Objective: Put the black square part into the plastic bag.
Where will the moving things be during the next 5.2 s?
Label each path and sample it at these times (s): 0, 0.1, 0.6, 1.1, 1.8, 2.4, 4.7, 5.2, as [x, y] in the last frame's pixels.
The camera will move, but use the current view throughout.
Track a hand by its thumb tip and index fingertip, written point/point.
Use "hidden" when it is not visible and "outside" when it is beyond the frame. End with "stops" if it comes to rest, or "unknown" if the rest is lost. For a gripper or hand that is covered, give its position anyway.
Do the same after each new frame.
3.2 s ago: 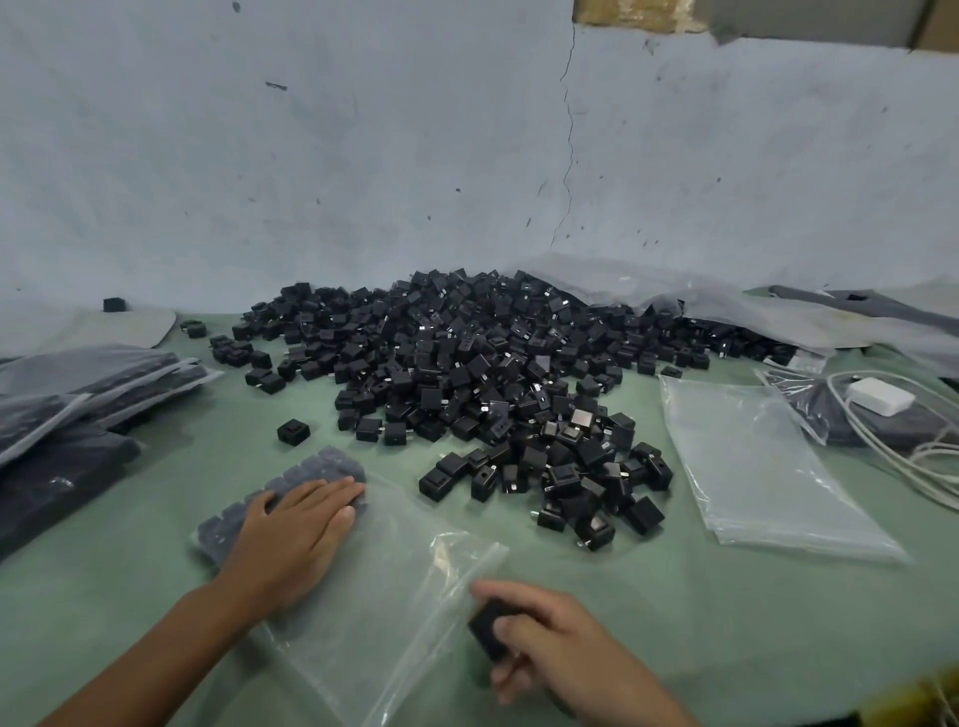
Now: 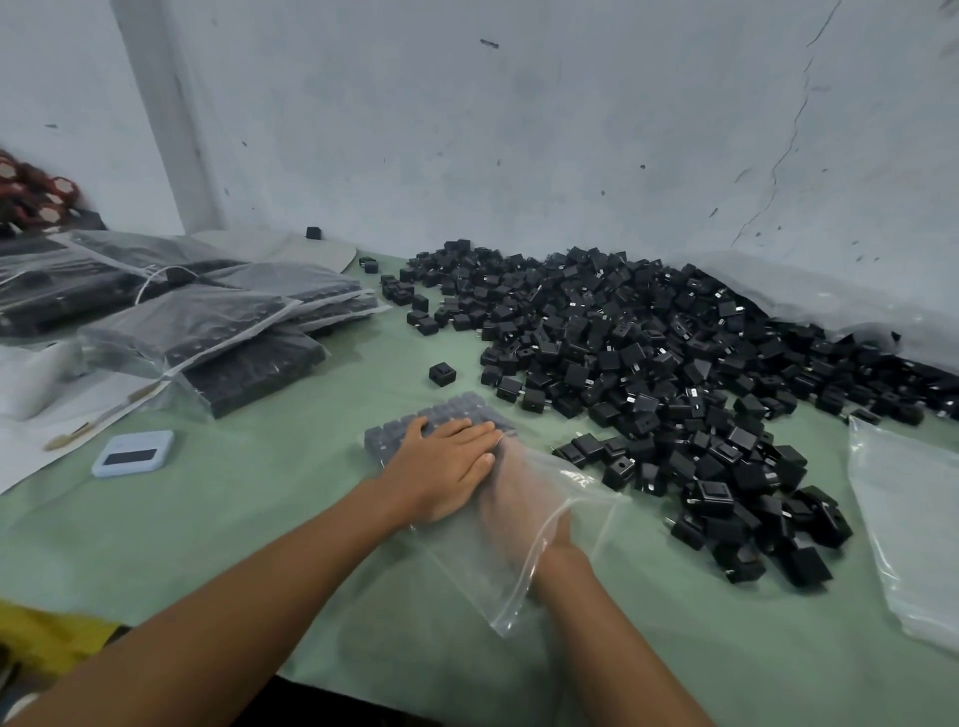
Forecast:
black square charger plug: [568, 456] [568, 456] [568, 456] [564, 454] [662, 558] [504, 517] [432, 500] [432, 498]
left hand: [488, 451]/[499, 428] [490, 446]/[500, 422] [472, 452]/[476, 447] [393, 449]/[400, 446] [418, 443]/[418, 424] [408, 439]/[417, 422] [436, 464]/[423, 426] [432, 461]/[423, 425]
right hand: [487, 473]/[503, 428] [487, 473]/[499, 432] [578, 584]/[551, 586] [562, 455]/[549, 440] [649, 603]/[635, 535] [496, 529]/[483, 526] [456, 505]/[454, 492] unknown

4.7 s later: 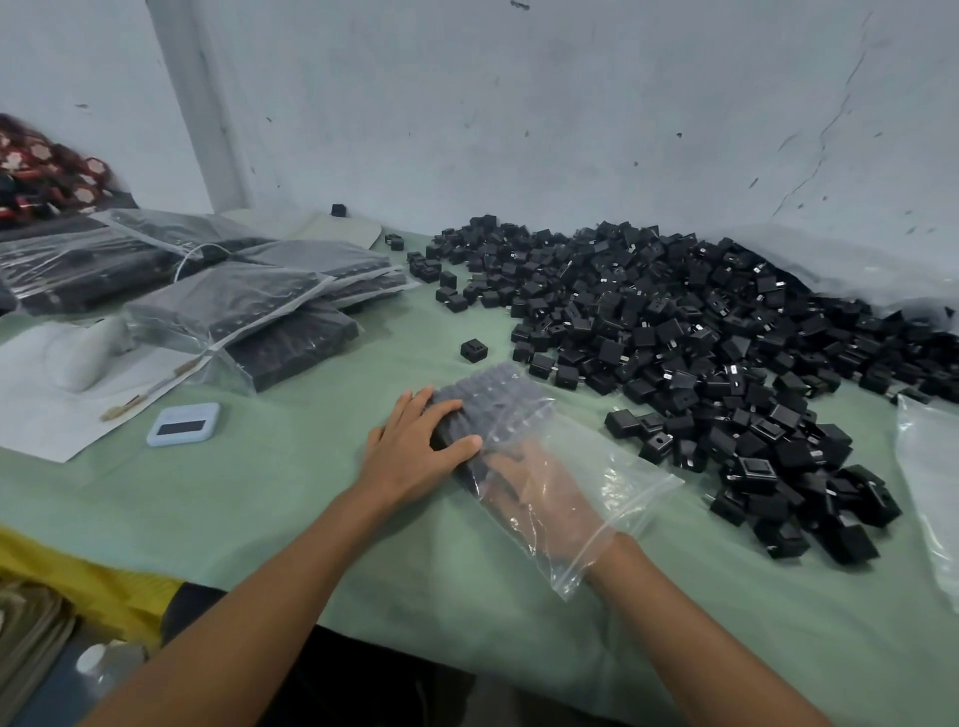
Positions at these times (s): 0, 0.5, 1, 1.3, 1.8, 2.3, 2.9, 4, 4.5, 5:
black square charger plug: [656, 448] [656, 448] [656, 448] [656, 448] [675, 442] [609, 554] [535, 472] [494, 466] stops
left hand: [475, 438]/[459, 402] [471, 435]/[459, 400] [472, 444]/[454, 402] [472, 443]/[454, 402] [471, 443]/[457, 403] [474, 446]/[459, 404] [472, 445]/[459, 403] [472, 442]/[452, 396] [478, 437]/[442, 393] [484, 438]/[445, 392]

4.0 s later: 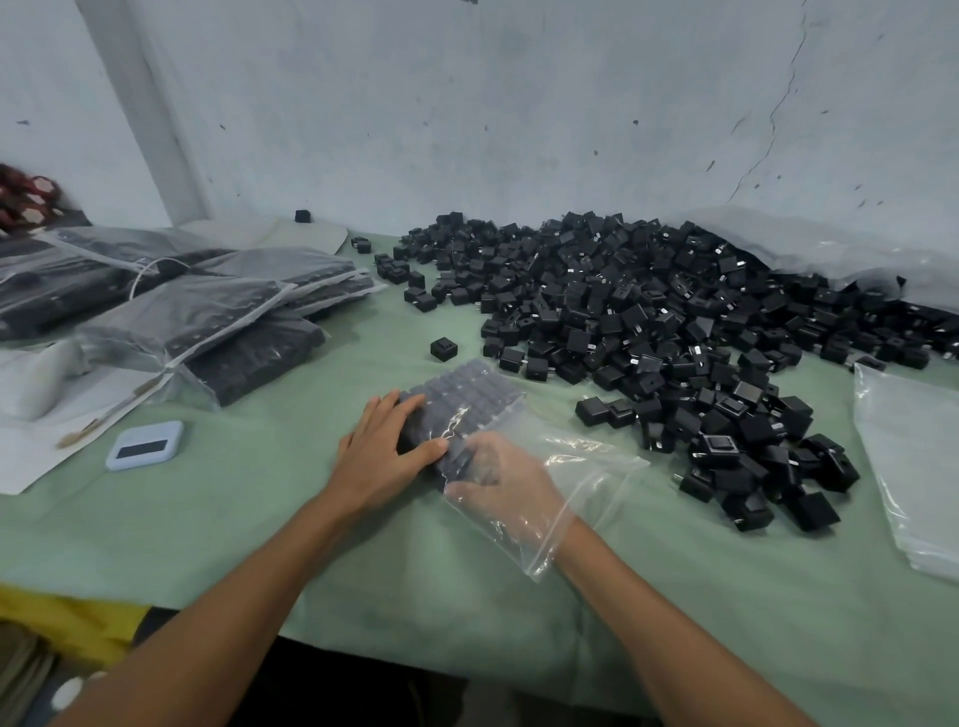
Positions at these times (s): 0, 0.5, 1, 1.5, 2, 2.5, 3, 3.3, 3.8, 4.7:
clear zip bag partly filled with black chargers: [512, 462] [509, 465] [509, 461] [512, 472] [506, 473] [505, 467] [511, 466] [513, 466] [493, 471] [492, 479]
black square charger plug: [592, 411] [592, 411] [592, 411] [590, 413] [653, 404] [557, 505] [479, 450] [477, 453] [456, 457] [452, 463]
left hand: [440, 441]/[421, 396] [446, 435]/[410, 394] [453, 436]/[413, 393] [452, 436]/[409, 389] [449, 435]/[408, 389] [451, 437]/[410, 392] [450, 437]/[411, 390] [453, 437]/[410, 390] [445, 435]/[404, 389] [456, 429]/[419, 388]
right hand: [444, 487]/[453, 457] [437, 478]/[447, 455] [466, 497]/[456, 469] [596, 406]/[577, 395] [659, 407]/[637, 383] [565, 528]/[551, 504] [485, 457]/[467, 441] [498, 452]/[484, 448] [450, 472]/[446, 465] [548, 547]/[523, 544]

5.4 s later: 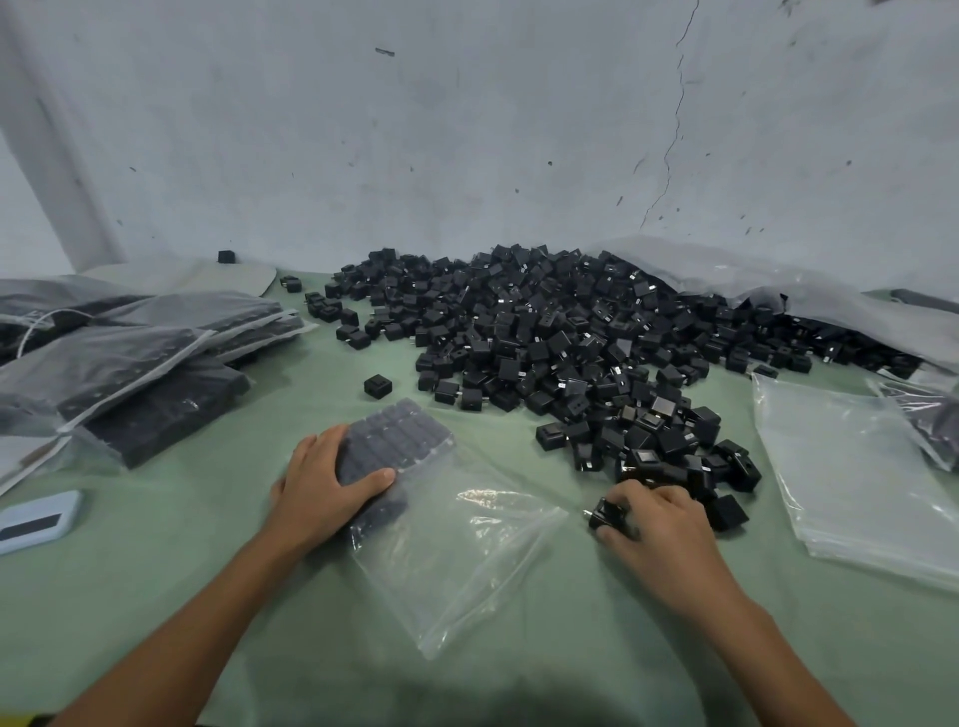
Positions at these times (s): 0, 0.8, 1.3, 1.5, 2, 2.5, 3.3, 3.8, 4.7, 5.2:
black square charger plug: [608, 517] [434, 496] [420, 483] [413, 484] [415, 486] hidden hidden hidden hidden hidden
black square charger plug: hidden hidden hidden hidden hidden hidden [608, 441] [525, 585] [436, 480] hidden
left hand: [387, 469]/[347, 427] [389, 472]/[352, 426] [390, 470]/[355, 429] [390, 469]/[354, 428] [404, 463]/[348, 421] [412, 465]/[365, 426] [412, 465]/[368, 426] [413, 464]/[369, 428] [413, 464]/[369, 427] [434, 452]/[374, 426]
right hand: [596, 522]/[604, 503] [443, 500]/[426, 481] [424, 491]/[406, 478] [426, 483]/[406, 471] [422, 483]/[409, 483] [436, 512]/[440, 478] [611, 447]/[606, 421] [520, 593]/[506, 578] [442, 487]/[433, 460] [439, 492]/[437, 467]

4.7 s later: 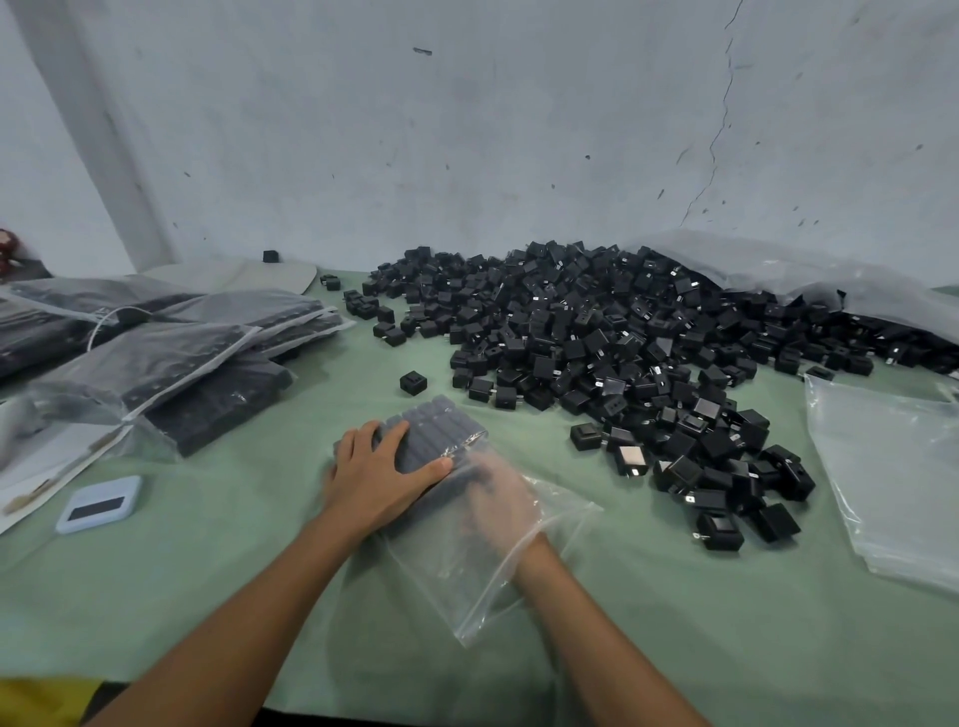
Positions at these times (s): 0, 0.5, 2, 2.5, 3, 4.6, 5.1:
clear zip bag partly filled with black chargers: [462, 513] [459, 513] [461, 517] [459, 508] [462, 510] [444, 524] [444, 525]
black square charger plug: hidden hidden [603, 587] [491, 479] [485, 470] hidden hidden
left hand: [448, 460]/[404, 422] [468, 448]/[410, 422] [466, 446]/[411, 413] [467, 447]/[412, 411] [466, 445]/[412, 411] [479, 441]/[436, 408] [480, 445]/[435, 404]
right hand: [476, 483]/[467, 457] [473, 488]/[471, 463] [608, 580]/[578, 572] [482, 495]/[479, 487] [488, 479]/[481, 456] [465, 493]/[477, 457] [469, 491]/[483, 458]

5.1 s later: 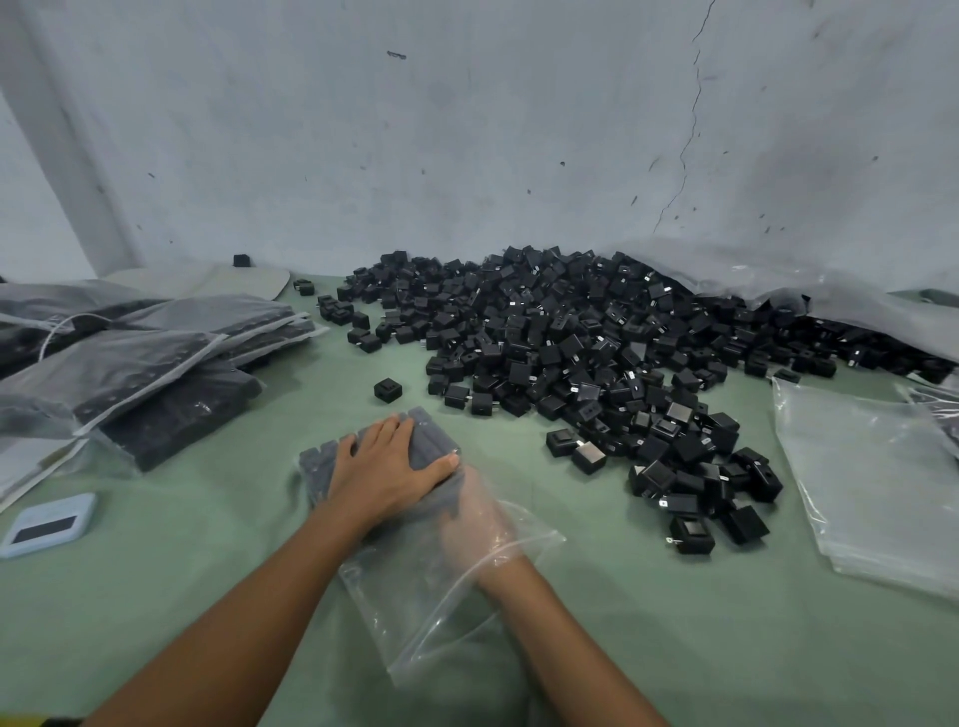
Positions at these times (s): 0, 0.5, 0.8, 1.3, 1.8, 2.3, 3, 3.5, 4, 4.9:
black square charger plug: [589, 457] [589, 457] [589, 457] [589, 444] [601, 549] [450, 504] hidden hidden [466, 486] [460, 489]
right hand: [443, 501]/[458, 467] [457, 538]/[450, 483] [572, 546]/[544, 548] [598, 461]/[584, 432] [608, 542]/[574, 531] [449, 518]/[438, 497] unknown

